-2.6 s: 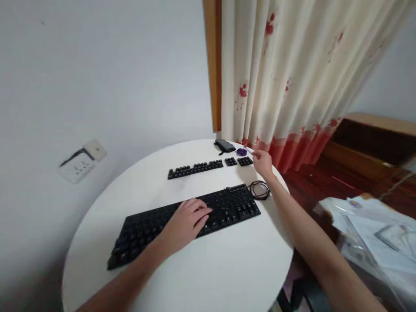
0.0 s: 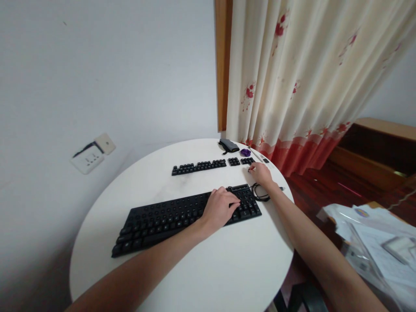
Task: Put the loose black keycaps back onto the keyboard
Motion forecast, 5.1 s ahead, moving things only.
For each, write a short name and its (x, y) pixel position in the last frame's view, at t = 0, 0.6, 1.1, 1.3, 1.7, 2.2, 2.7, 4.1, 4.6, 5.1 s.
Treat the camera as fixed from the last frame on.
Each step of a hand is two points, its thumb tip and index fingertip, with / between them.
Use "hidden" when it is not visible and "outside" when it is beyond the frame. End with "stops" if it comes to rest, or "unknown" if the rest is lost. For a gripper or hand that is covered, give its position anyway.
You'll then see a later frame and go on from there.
black keycap: (250, 170) (244, 174) (244, 198) (244, 199) (243, 201) (242, 200) (243, 201) hidden hidden hidden
right hand: (250, 171)/(250, 170) (245, 173)/(243, 173) (246, 199)/(243, 198) (245, 200)/(244, 198) (245, 203)/(242, 204) (245, 202)/(244, 207) (245, 204)/(246, 209) (247, 201)/(244, 206) (246, 202)/(247, 209) (246, 202)/(248, 209)

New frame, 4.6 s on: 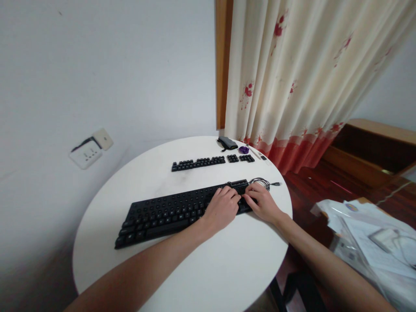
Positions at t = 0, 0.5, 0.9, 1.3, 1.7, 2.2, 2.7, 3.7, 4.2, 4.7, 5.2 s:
black keycap: hidden hidden hidden hidden (249, 159) (249, 162) (247, 169) (247, 193) stops
black keycap: hidden hidden hidden (253, 160) (253, 160) (252, 160) (252, 161) (252, 185) (252, 191) stops
left hand: (237, 203)/(241, 201) (237, 202)/(240, 202) (238, 200)/(242, 199) (243, 166)/(245, 162) (249, 162)/(251, 158) (249, 164)/(249, 167) (247, 168)/(249, 168) (248, 195)/(251, 196) (246, 197)/(251, 195) stops
right hand: (245, 196)/(246, 203) (245, 196)/(247, 203) (247, 194)/(247, 201) (262, 161)/(257, 157) (257, 161)/(252, 157) (254, 161)/(251, 160) (255, 162)/(252, 160) (254, 188)/(250, 181) (252, 194)/(249, 187) (251, 194)/(246, 191) (251, 193)/(246, 188)

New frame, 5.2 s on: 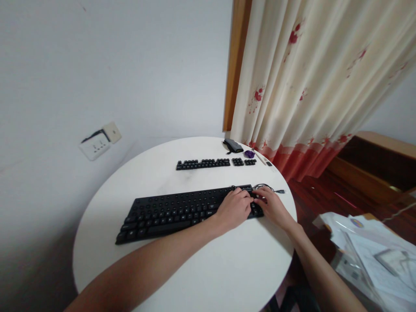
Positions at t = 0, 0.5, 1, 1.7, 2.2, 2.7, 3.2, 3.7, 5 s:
left hand: (251, 204)/(254, 203) (251, 204)/(254, 203) (249, 204)/(254, 203) (244, 201)/(252, 199) (246, 202)/(254, 203) (245, 203)/(252, 203) (245, 202)/(252, 204) (246, 202)/(252, 203) (241, 196)/(249, 198)
right hand: (256, 199)/(251, 194) (254, 204)/(251, 191) (252, 207)/(251, 193) (260, 201)/(256, 191) (258, 202)/(252, 197) (258, 202)/(252, 196) (258, 202)/(252, 197) (259, 201)/(254, 197) (265, 202)/(257, 198)

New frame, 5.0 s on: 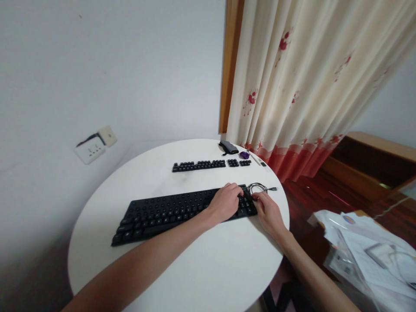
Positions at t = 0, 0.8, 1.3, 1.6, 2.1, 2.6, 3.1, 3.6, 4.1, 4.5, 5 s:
black keyboard: (189, 211) (198, 210) (204, 209) (216, 206) (221, 205) stops
black keycap: hidden (174, 172) (174, 172) (174, 172) (174, 172) (174, 172) (173, 173) (171, 178) (170, 179) (170, 179) (163, 180)
black keycap: hidden (178, 171) (178, 171) (178, 171) (178, 171) (178, 171) (178, 171) (177, 179) (174, 193) (176, 201) (178, 201)
left hand: (235, 196)/(244, 197) (127, 207)/(128, 200) (134, 216)/(137, 211) (154, 213)/(157, 208) (161, 189)/(162, 186) (171, 177)/(175, 168) (173, 178)/(177, 170) (172, 178)/(174, 177) (171, 180)/(173, 178) (170, 180)/(172, 178) (163, 182)/(164, 180)
right hand: (259, 201)/(251, 197) (256, 203)/(250, 200) (257, 199)/(253, 196) (264, 195)/(263, 194) (269, 193)/(268, 190) (217, 181)/(212, 176) (185, 175)/(181, 171) (179, 178)/(180, 180) (177, 193)/(176, 192) (180, 202)/(178, 203) (182, 202)/(179, 203)

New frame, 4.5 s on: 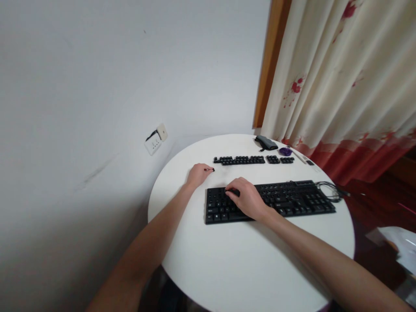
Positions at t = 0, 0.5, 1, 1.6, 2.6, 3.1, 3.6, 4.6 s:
black keycap: (213, 170) (210, 170) (210, 197) (210, 199) (211, 199) hidden hidden hidden
black keycap: (226, 191) (227, 191) (219, 195) (218, 198) (217, 201) (217, 201) hidden hidden
left hand: (212, 170)/(213, 169) (209, 172)/(209, 170) (210, 198)/(211, 196) (211, 200)/(213, 200) (212, 198)/(208, 206) (212, 198)/(208, 206) (207, 193)/(208, 198) (212, 167)/(216, 166)
right hand: (228, 192)/(226, 192) (228, 192)/(227, 192) (221, 197)/(219, 196) (220, 199)/(217, 200) (217, 200)/(219, 205) (217, 201)/(220, 206) (228, 190)/(223, 191) (236, 188)/(229, 191)

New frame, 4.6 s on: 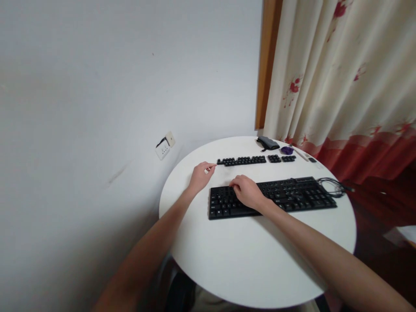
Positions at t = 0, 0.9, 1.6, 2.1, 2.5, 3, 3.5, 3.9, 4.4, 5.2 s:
black keycap: (227, 165) (227, 165) (224, 168) (224, 170) (225, 169) (224, 177) (226, 194) stops
black keycap: (230, 165) (230, 165) (230, 170) (229, 170) (237, 180) (231, 191) (230, 193) stops
left hand: (214, 167)/(218, 166) (224, 170)/(227, 163) (225, 169)/(227, 169) (224, 171)/(226, 170) (225, 171)/(227, 169) (222, 180)/(226, 179) (224, 198)/(229, 196) stops
right hand: (236, 186)/(230, 189) (237, 170)/(233, 162) (230, 170)/(231, 170) (230, 171)/(228, 172) (238, 180)/(238, 181) (232, 192)/(230, 193) (232, 194)/(230, 196) (232, 194)/(229, 195) (230, 196)/(228, 197) (232, 197)/(229, 200)

